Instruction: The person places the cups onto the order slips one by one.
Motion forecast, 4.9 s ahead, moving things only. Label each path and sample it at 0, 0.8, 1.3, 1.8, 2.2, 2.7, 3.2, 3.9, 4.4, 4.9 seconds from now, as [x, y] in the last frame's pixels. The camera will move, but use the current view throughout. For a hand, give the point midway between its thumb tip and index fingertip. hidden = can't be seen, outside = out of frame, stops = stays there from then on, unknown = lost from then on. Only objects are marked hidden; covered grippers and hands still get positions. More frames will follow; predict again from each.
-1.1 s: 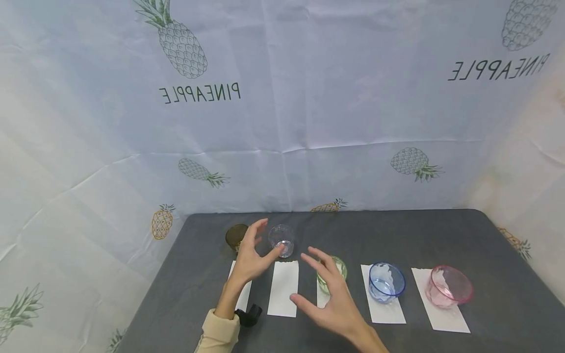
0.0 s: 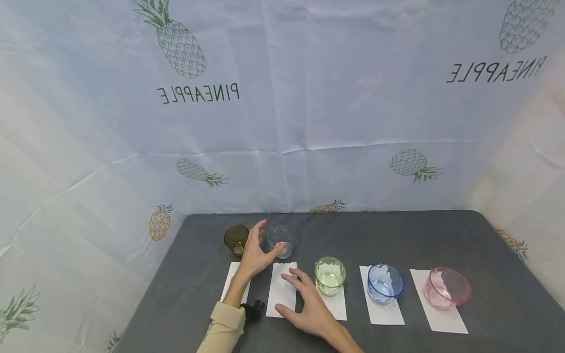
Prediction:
clear colorless cup: [281, 241] [281, 241] [280, 241] [280, 241] [281, 241] [279, 242] [278, 243] [277, 250] [275, 260] [279, 267]
left hand: [273, 235] [278, 237] [279, 239] [279, 239] [281, 240] [280, 240] [280, 241] [279, 251] [277, 262] [280, 269]

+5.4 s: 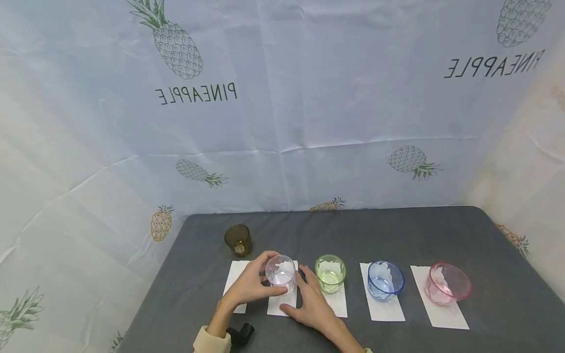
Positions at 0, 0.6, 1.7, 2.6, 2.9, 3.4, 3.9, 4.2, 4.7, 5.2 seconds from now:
left hand: [283, 274] [283, 275] [285, 275] [271, 262] [250, 251] [228, 242] stops
right hand: [287, 293] [287, 293] [287, 292] [278, 280] [263, 282] [234, 291] [223, 295] [224, 294] [229, 294] [234, 293]

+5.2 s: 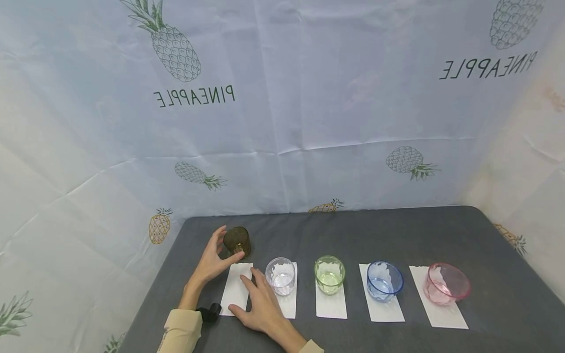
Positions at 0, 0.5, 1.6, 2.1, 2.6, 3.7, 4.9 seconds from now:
dark amber cup: [237, 241] [237, 241] [235, 241] [235, 245] [234, 250] [232, 267] [232, 276]
left hand: [231, 242] [232, 243] [234, 240] [233, 245] [234, 250] [231, 267] [231, 278]

